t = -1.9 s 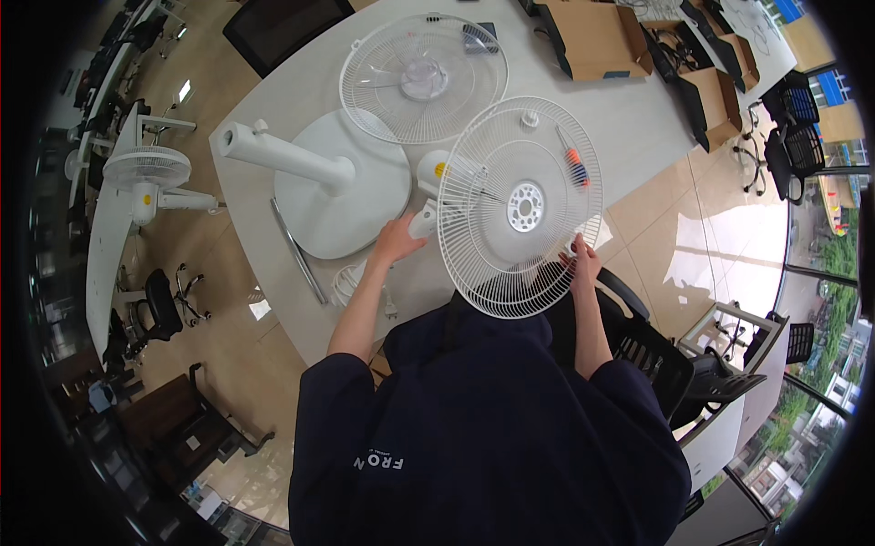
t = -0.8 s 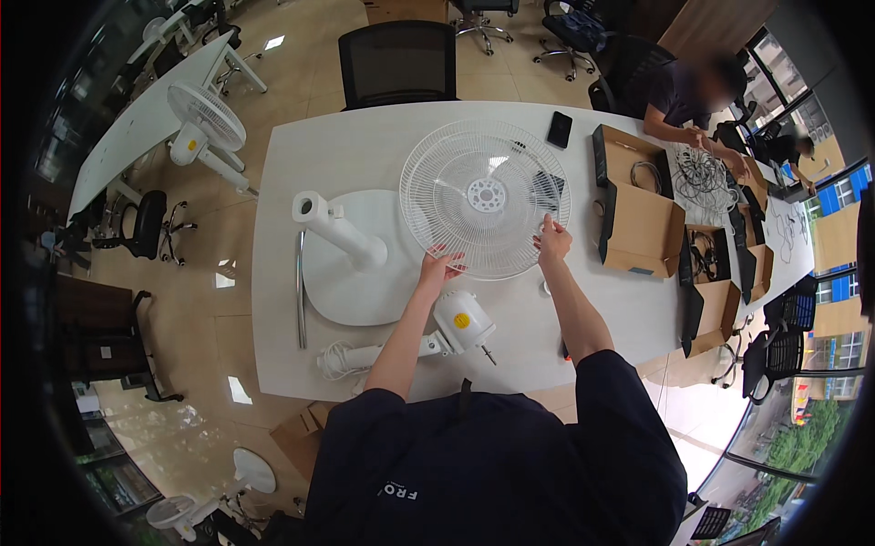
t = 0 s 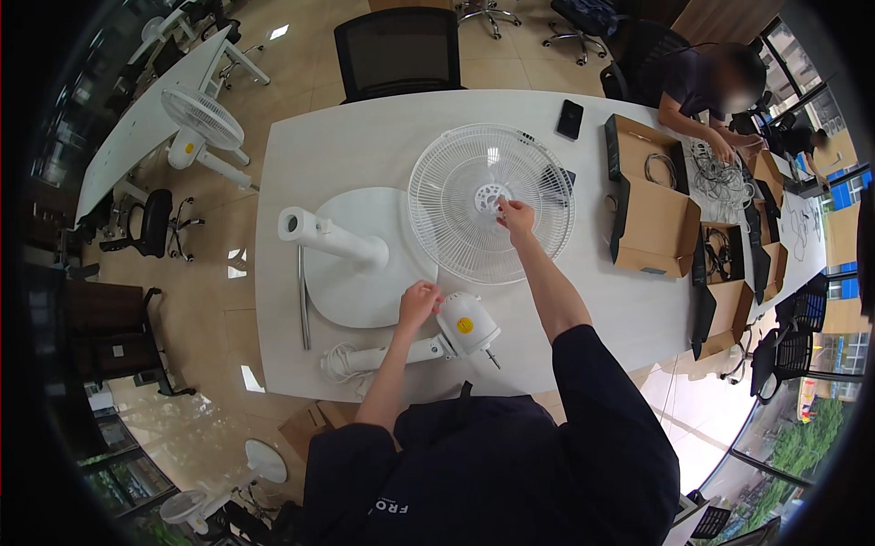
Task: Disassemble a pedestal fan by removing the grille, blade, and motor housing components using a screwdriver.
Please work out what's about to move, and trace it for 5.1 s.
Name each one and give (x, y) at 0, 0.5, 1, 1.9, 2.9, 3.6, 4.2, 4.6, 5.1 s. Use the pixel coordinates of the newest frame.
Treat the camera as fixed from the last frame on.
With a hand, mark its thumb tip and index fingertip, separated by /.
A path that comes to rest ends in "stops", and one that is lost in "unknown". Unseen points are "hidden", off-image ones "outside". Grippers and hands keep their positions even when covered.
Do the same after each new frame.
white fan motor head with control column: (463, 328) (463, 328) (472, 332) (482, 333) (481, 330) (470, 335) (465, 337) (470, 343) (469, 349)
left hand: (438, 285)/(438, 293) (435, 359)/(433, 341) (440, 359)/(438, 340) (442, 358)/(443, 354) (438, 351)/(439, 335) (434, 352)/(431, 330) (437, 354)/(428, 324) (460, 366)/(445, 324) (456, 371)/(445, 336)
right hand: (498, 198)/(499, 204) (508, 220)/(517, 213) (491, 317)/(489, 303) (478, 358)/(506, 317) (472, 352)/(508, 315) (463, 357)/(500, 321) (459, 358)/(496, 325) (476, 365)/(505, 327) (569, 334)/(583, 333)

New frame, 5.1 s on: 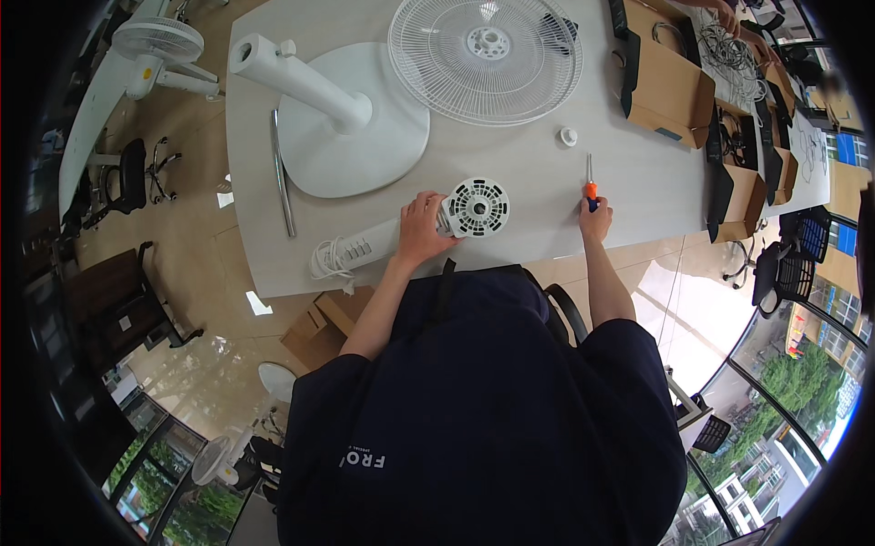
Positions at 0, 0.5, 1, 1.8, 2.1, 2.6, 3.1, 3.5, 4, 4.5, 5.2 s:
orange and blue screwdriver: (591, 190) (566, 216) (538, 217) (507, 201) (503, 209) (493, 207) (511, 202) (514, 200) (506, 207) stops
left hand: (461, 237)/(446, 196) (466, 235)/(457, 182) (470, 233)/(461, 182) stops
right hand: (581, 199)/(595, 201) (577, 227)/(578, 215) (555, 228)/(553, 209) (515, 191)/(529, 186) (525, 212)/(526, 199) (506, 199)/(512, 183) (519, 200)/(531, 183) (537, 192)/(553, 179) (521, 198)/(528, 175) (514, 202)/(525, 181) (517, 202)/(525, 171)

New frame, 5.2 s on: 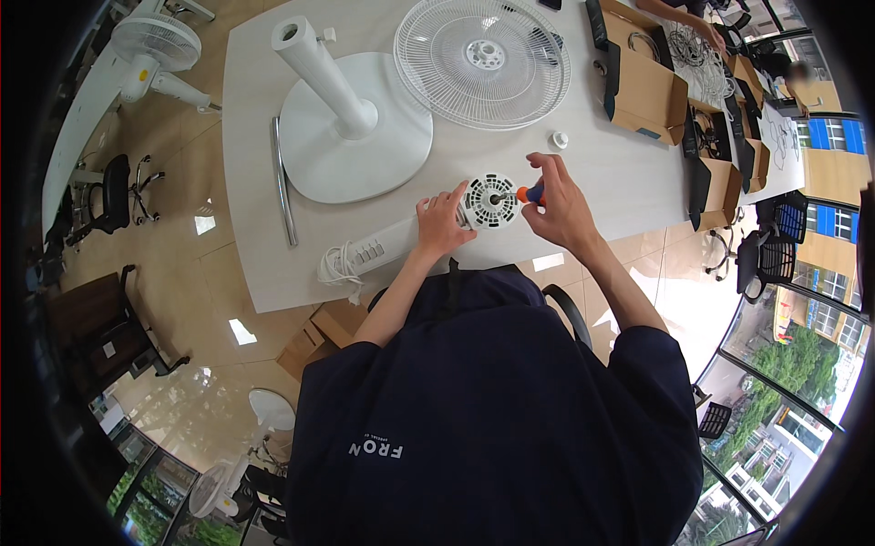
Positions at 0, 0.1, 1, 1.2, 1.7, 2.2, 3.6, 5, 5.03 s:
right hand: (526, 196)/(533, 167) (518, 198)/(529, 169) (534, 183)/(537, 163) (531, 185)/(537, 163) (528, 193)/(532, 172) (534, 188)/(535, 170) (513, 199)/(519, 192) (510, 205)/(508, 194) (511, 205)/(507, 194)

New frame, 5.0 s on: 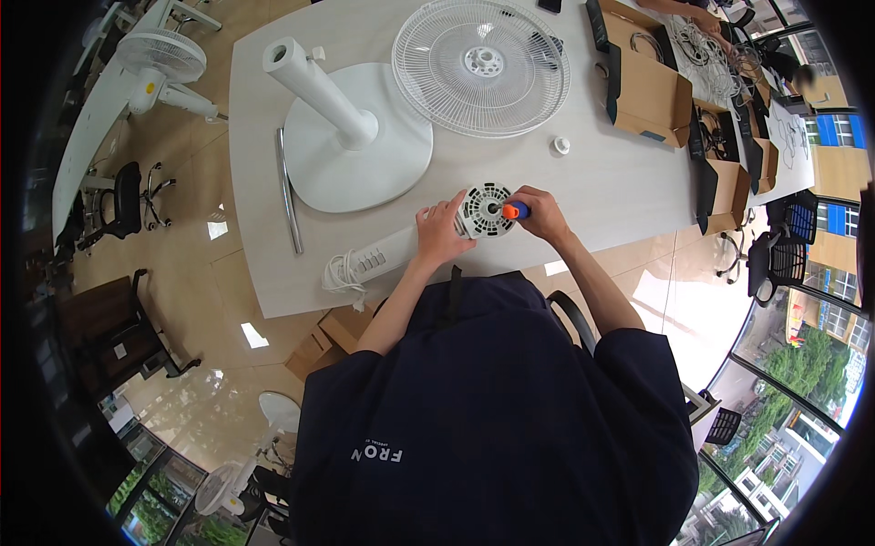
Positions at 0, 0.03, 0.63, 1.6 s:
white fan motor head with control column: (485, 210) (485, 210) (482, 210) (469, 227)
orange and blue screwdriver: (517, 210) (516, 211) (508, 208) (577, 137)
left hand: (473, 242)/(465, 192) (473, 242)/(464, 191) (470, 241)/(461, 191) (459, 255)/(452, 204)
right hand: (512, 212)/(509, 201) (513, 212)/(509, 201) (510, 212)/(505, 200) (568, 138)/(568, 145)

